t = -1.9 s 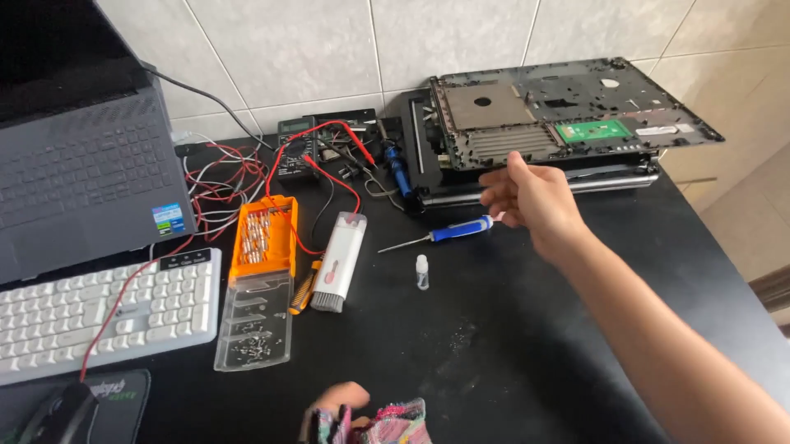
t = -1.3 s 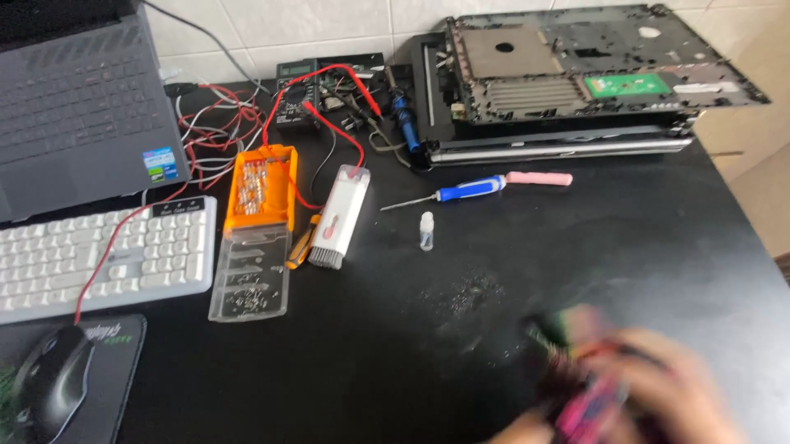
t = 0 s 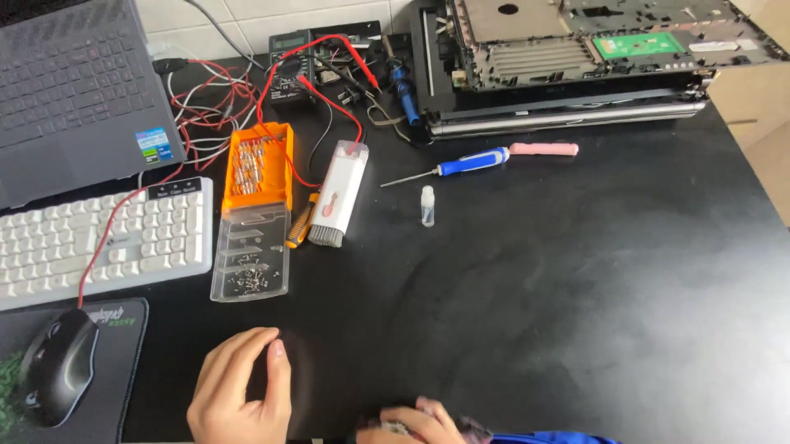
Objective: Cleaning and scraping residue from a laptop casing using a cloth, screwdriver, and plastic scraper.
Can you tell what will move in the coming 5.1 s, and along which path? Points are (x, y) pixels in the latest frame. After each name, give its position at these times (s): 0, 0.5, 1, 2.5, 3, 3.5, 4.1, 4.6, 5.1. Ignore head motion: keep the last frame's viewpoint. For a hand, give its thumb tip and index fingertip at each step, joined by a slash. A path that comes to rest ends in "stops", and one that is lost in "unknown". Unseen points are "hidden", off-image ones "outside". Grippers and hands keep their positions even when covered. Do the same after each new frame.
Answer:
multicolored knitted cloth: (426, 430) (590, 232) (455, 242) (438, 409) (422, 207) (637, 260) (510, 208) (386, 373) (325, 362)
left hand: (271, 333)/(275, 328) (267, 336)/(272, 331) (271, 334)/(274, 329) (267, 331)/(274, 327) (265, 333)/(275, 329) (266, 334)/(273, 331) (264, 334)/(271, 332) (262, 342)/(277, 309) (310, 354)/(297, 314)
right hand: (373, 426)/(380, 419) (576, 253)/(596, 217) (438, 262)/(464, 224) (407, 408)/(382, 427) (416, 223)/(395, 203) (642, 272)/(633, 246) (486, 219)/(481, 204) (306, 420)/(278, 402) (458, 186)/(458, 141)

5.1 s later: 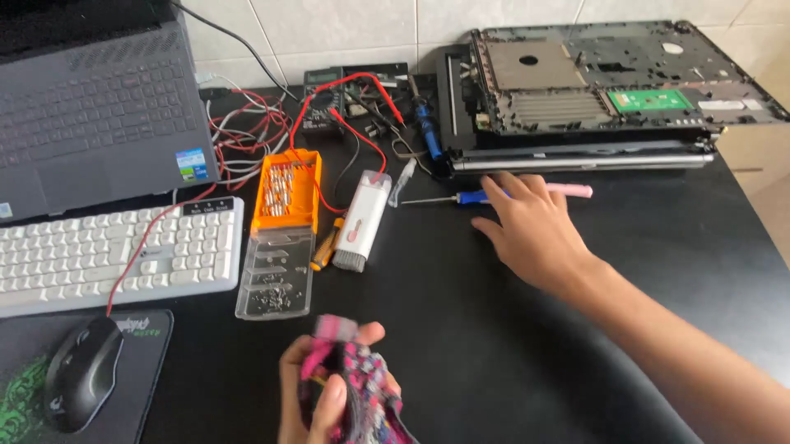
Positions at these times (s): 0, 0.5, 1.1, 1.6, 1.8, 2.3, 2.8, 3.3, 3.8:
multicolored knitted cloth: (352, 388) (413, 342) (417, 376) (365, 334) (413, 278) (449, 228) (513, 212) (437, 413) (493, 352)
blue and white screwdriver: (472, 197) (470, 335) (502, 376) (594, 258) (622, 207) (555, 198) (667, 213) (660, 231) (543, 200)
pink craft knife: (564, 189) (564, 189) (564, 189) (564, 189) (564, 189) (557, 188) (654, 210) (648, 232) (538, 202)
left hand: (340, 379)/(326, 340) (434, 356)/(391, 276) (427, 355)/(431, 317) (352, 318)/(328, 281) (420, 313)/(419, 277) (466, 242)/(453, 229) (544, 224)/(536, 202) (412, 391)/(401, 403) (494, 372)/(505, 331)
right hand: (479, 226)/(481, 185) (489, 353)/(470, 334) (529, 392)/(503, 374) (608, 295)/(595, 271) (632, 229)/(633, 206) (573, 212)/(562, 189) (668, 230)/(674, 212) (664, 246)/(668, 229) (555, 209)/(555, 196)

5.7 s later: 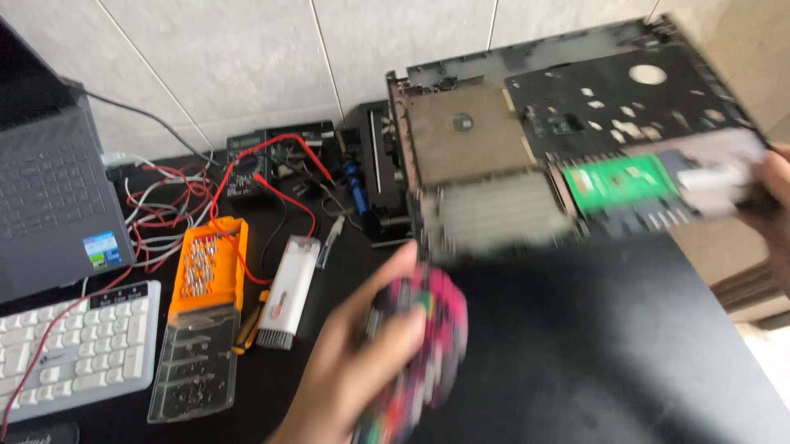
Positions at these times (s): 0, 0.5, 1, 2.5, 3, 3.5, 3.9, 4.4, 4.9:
multicolored knitted cloth: (413, 352) (324, 406) outside (314, 330) (319, 344) (337, 379) (342, 375) (337, 385) (368, 345)
laptop palmrest casing: (574, 136) (567, 270) (561, 373) (536, 392) stops

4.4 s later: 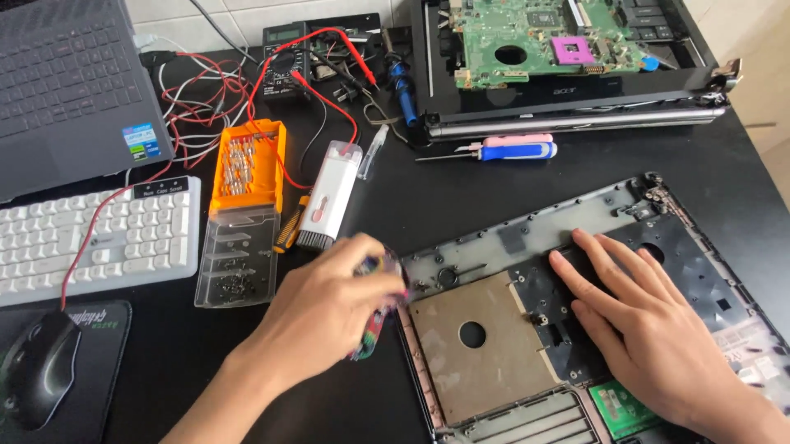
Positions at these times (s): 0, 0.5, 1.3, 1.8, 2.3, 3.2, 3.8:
multicolored knitted cloth: (380, 296) (414, 260) (403, 241) (437, 255) (445, 262) (442, 262) (433, 217)
left hand: (377, 290)/(395, 292) (405, 269)/(429, 271) (403, 264)/(424, 277) (443, 259)/(466, 272) (416, 272)/(453, 289) (432, 270)/(474, 268) (448, 230)/(472, 210)

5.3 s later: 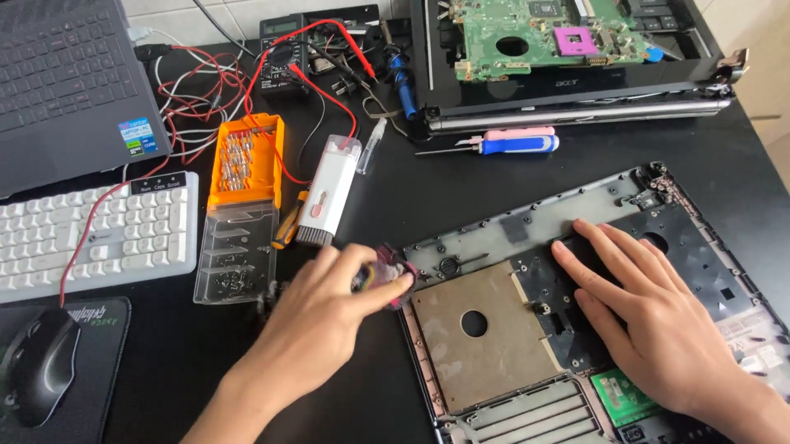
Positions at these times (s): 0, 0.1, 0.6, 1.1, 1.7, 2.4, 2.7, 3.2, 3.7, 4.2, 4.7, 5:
multicolored knitted cloth: (373, 274) (342, 259) (351, 264) (377, 266) (343, 259) (389, 272) (377, 263) (368, 264) (382, 267) (384, 261) (391, 258) (401, 260)
left hand: (348, 289)/(403, 274) (344, 284)/(388, 281) (344, 286)/(394, 274) (353, 291)/(412, 279) (346, 282)/(373, 286) (377, 279)/(421, 284) (346, 286)/(407, 272) (341, 277)/(385, 272) (351, 284)/(404, 275) (366, 281)/(411, 275) (369, 277)/(414, 273) (374, 281)/(432, 271)

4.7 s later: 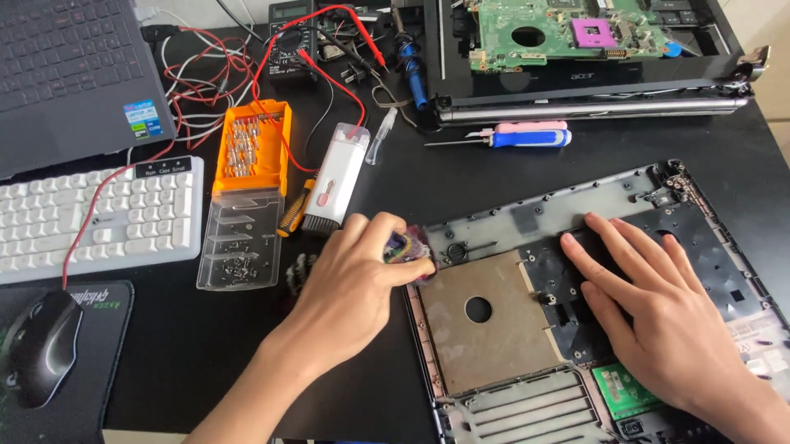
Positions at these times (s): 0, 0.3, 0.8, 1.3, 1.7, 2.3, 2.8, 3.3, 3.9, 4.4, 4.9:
multicolored knitted cloth: (400, 249) (410, 251) (390, 258) (391, 259) (341, 262) (509, 148) (489, 177) stops
small clear spray bottle: (380, 136) (380, 136) (380, 136) (380, 136) (380, 136) (380, 136) (380, 136) (380, 136) (380, 136) (385, 120) (406, 148)
left hand: (378, 267)/(423, 265) (384, 271)/(443, 263) (375, 274)/(417, 274) (378, 275)/(427, 265) (353, 268)/(383, 264) (509, 161)/(506, 136) (351, 186)/(365, 162) (299, 235)/(277, 198) (300, 230)/(288, 190) (398, 141)/(377, 141) (363, 182)/(383, 182)

